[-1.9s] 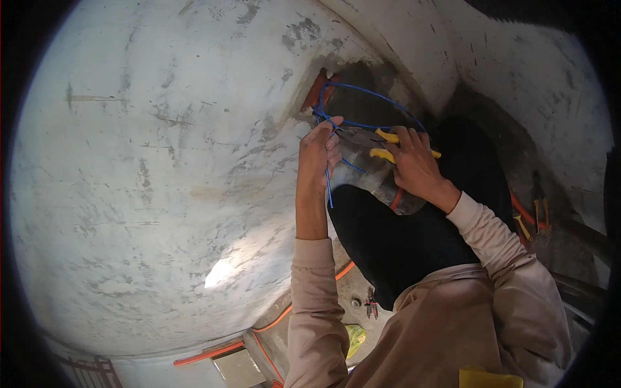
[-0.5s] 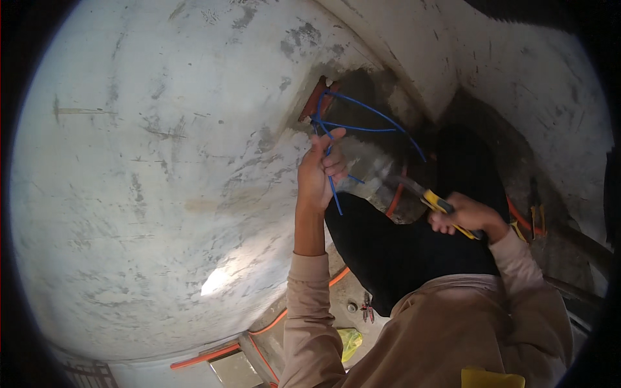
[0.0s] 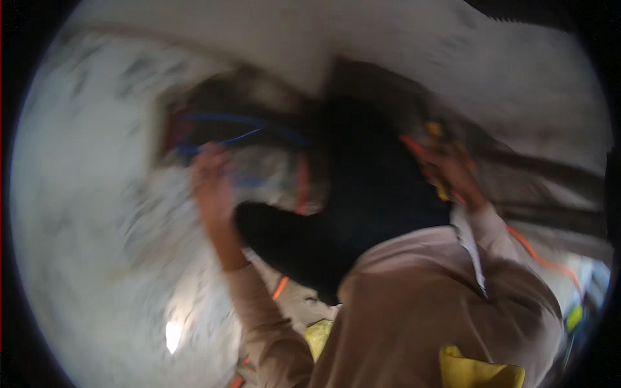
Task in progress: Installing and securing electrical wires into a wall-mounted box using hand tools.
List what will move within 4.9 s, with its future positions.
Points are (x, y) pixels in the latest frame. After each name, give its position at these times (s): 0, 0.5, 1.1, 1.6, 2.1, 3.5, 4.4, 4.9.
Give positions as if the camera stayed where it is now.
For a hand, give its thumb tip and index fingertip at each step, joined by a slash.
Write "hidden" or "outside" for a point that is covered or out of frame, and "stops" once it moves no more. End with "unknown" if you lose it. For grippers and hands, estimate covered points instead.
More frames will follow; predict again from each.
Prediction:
yellow-handled pliers: (439, 160) (459, 150) (450, 151) stops
yellow-handled cable knife: (439, 177) (439, 177) (439, 177) (439, 177) (439, 177) (439, 177) (439, 177) (426, 168)
blue electrical wire: (209, 155) (218, 157) (209, 143) (217, 126) (233, 139) (244, 143) (215, 162) (206, 173)
long blue wire with a stripped section: (267, 126) (267, 126) (230, 118) (220, 119) (241, 104) (238, 148) (223, 116) (223, 116)
left hand: (211, 162)/(210, 147) (198, 156)/(213, 137) (204, 136)/(220, 126) (206, 128)/(225, 114) (212, 127)/(226, 113) (241, 148)/(246, 137) (221, 170)/(226, 163) (211, 182)/(217, 175)
right hand: (425, 157)/(424, 159) (452, 154)/(448, 140) (222, 142)/(220, 132) (232, 120)/(231, 117) (264, 99)/(265, 96) (267, 140)/(258, 135) (411, 98)/(411, 91) (432, 173)/(435, 167)

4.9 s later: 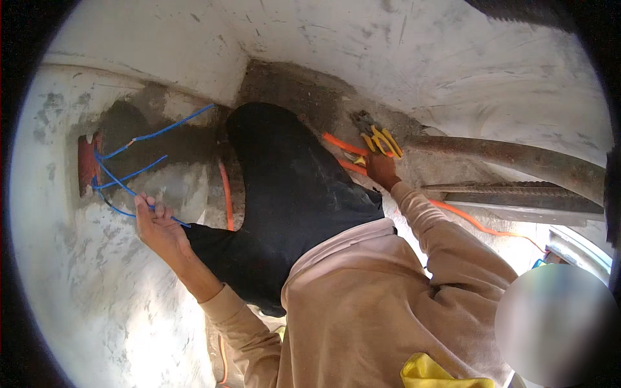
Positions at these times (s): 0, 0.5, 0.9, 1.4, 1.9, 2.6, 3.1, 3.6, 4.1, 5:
yellow-handled cable knife: (362, 161) (377, 129) (140, 200) (137, 197) (136, 192) (131, 192) (124, 205) (129, 194) (135, 189) (133, 188)
blue electrical wire: (132, 192) (155, 168) (150, 167) (155, 163) (152, 165) (150, 163) (147, 166) (151, 164) (155, 160) (150, 160)
left hand: (137, 202)/(143, 193) (157, 177)/(167, 172) (152, 176)/(165, 170) (160, 172)/(169, 167) (159, 168)/(167, 169) (162, 152)/(170, 168) (157, 155)/(170, 172) (161, 152)/(173, 176) (167, 148)/(175, 171) (162, 149)/(172, 179)
right hand: (369, 165)/(372, 159) (373, 135)/(376, 130) (177, 173)/(181, 163) (174, 161)/(171, 151) (173, 159)/(163, 149) (172, 145)/(152, 137) (161, 161)/(153, 153) (171, 149)/(152, 143) (177, 142)/(156, 135) (178, 139)/(151, 132)

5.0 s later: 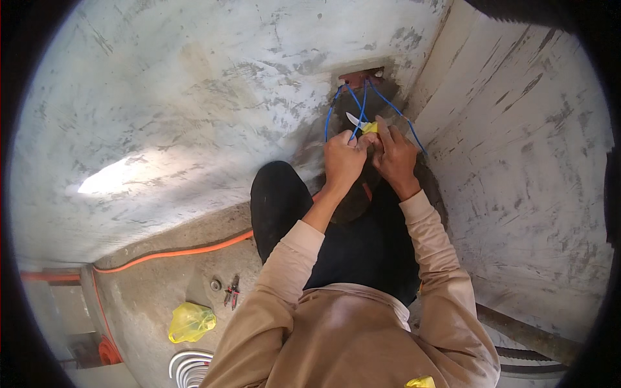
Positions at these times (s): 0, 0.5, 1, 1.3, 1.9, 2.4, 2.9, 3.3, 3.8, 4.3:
yellow-handled cable knife: (370, 128) (385, 121) (409, 117) (373, 143) (363, 150) (335, 122) (329, 115) (334, 112) (363, 137) (383, 117)
blue electrical wire: (358, 125) (352, 126) (337, 121) (341, 120) (332, 117) (335, 112) (332, 106) (332, 105) (327, 113) (354, 119)
left hand: (375, 133)/(349, 149) (359, 132)/(349, 146) (333, 127)/(343, 134) (341, 128)/(349, 129) (327, 124)/(333, 128) (350, 126)/(330, 131) (344, 122)/(323, 128) (343, 121)/(319, 130) (319, 113)/(319, 132) (340, 120)/(341, 133)
right hand: (376, 139)/(378, 118) (359, 123)/(368, 123) (393, 113)/(386, 124) (368, 148)/(371, 154) (363, 158)/(355, 164) (338, 131)/(323, 124) (326, 124)/(322, 115) (329, 123)/(328, 115) (345, 131)/(346, 130) (362, 117)/(359, 125)

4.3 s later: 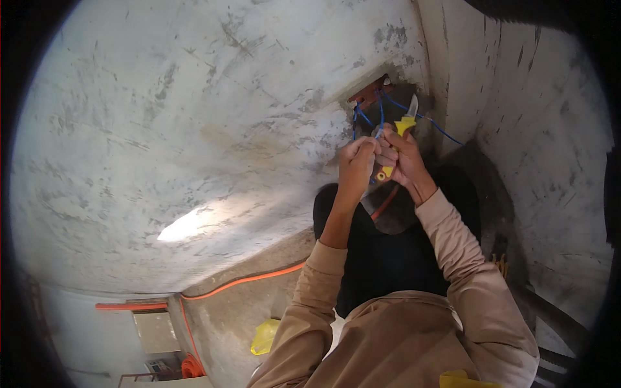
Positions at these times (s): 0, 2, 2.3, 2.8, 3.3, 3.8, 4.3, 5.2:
yellow-handled cable knife: (404, 125) (403, 128) (399, 128) (388, 135) (422, 121) (404, 132) (419, 125) (381, 164)
blue electrical wire: (377, 135) (402, 132) (400, 130) (387, 146) (393, 139) (382, 139) (355, 131) (357, 137)
left hand: (365, 140)/(370, 151) (412, 136)/(412, 161) (409, 140)/(413, 158) (389, 150)/(399, 155) (391, 148)/(399, 161) (381, 148)/(388, 145) (356, 141)/(365, 141) (349, 143)/(357, 150)
right hand: (382, 132)/(383, 140) (416, 137)/(426, 131) (413, 138)/(412, 122) (396, 138)/(393, 133) (402, 123)/(398, 130) (394, 136)/(394, 131) (400, 133)/(396, 142) (381, 151)/(385, 178)

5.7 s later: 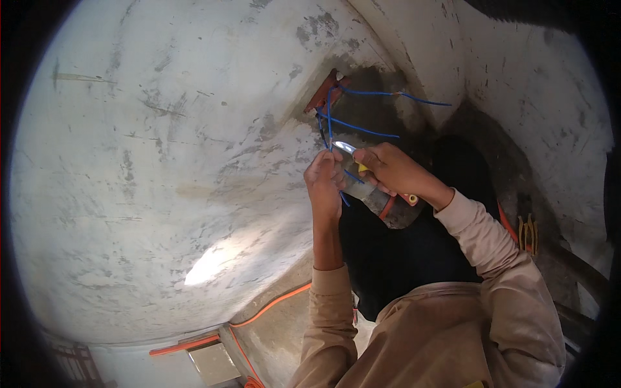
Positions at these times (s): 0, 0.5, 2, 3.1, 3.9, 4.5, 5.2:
yellow-handled cable knife: (363, 164) (365, 162) (361, 154) (373, 144) (343, 150) (534, 210) (507, 199)
left hand: (327, 154)/(338, 159) (320, 153)/(331, 157) (325, 149)/(337, 157) (357, 137)/(347, 163) (328, 150)/(334, 144) (318, 147)/(322, 137) (324, 146)/(324, 141)
right hand: (356, 152)/(369, 177) (361, 149)/(369, 176) (353, 143)/(370, 160) (387, 148)/(392, 142) (347, 142)/(342, 135) (526, 218)/(530, 209) (517, 224)/(527, 218)

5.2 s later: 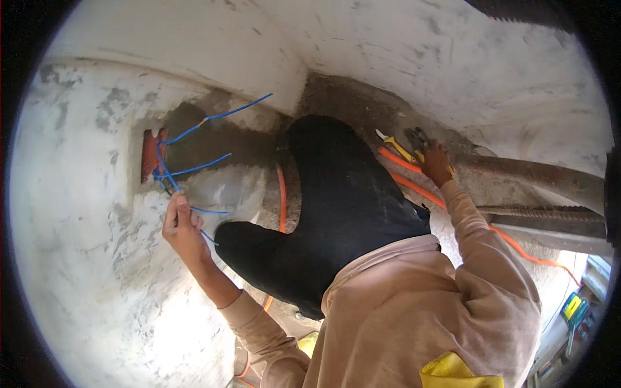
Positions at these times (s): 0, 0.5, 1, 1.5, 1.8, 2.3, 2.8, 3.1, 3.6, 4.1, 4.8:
yellow-handled pliers: (427, 150) (438, 152) (417, 144) (210, 195) (189, 195) (187, 195) (181, 197) (180, 201) (201, 206) (225, 209) (198, 212)
left hand: (179, 199)/(180, 192) (184, 196)/(186, 193) (180, 200)/(183, 195) (165, 202)/(171, 196) (164, 205)/(171, 198) (167, 206)/(172, 199) (168, 204)/(174, 200) (168, 204)/(175, 199) (196, 194)/(185, 214) (182, 193)/(183, 204) (170, 207)/(176, 207)
right hand: (420, 157)/(428, 147) (427, 154)/(430, 146) (420, 155)/(416, 149) (270, 181)/(256, 166) (245, 178)/(236, 165) (246, 171)/(238, 161) (242, 170)/(235, 160) (242, 173)/(236, 163) (258, 198)/(256, 188) (269, 217)/(259, 199) (252, 209)/(228, 190)

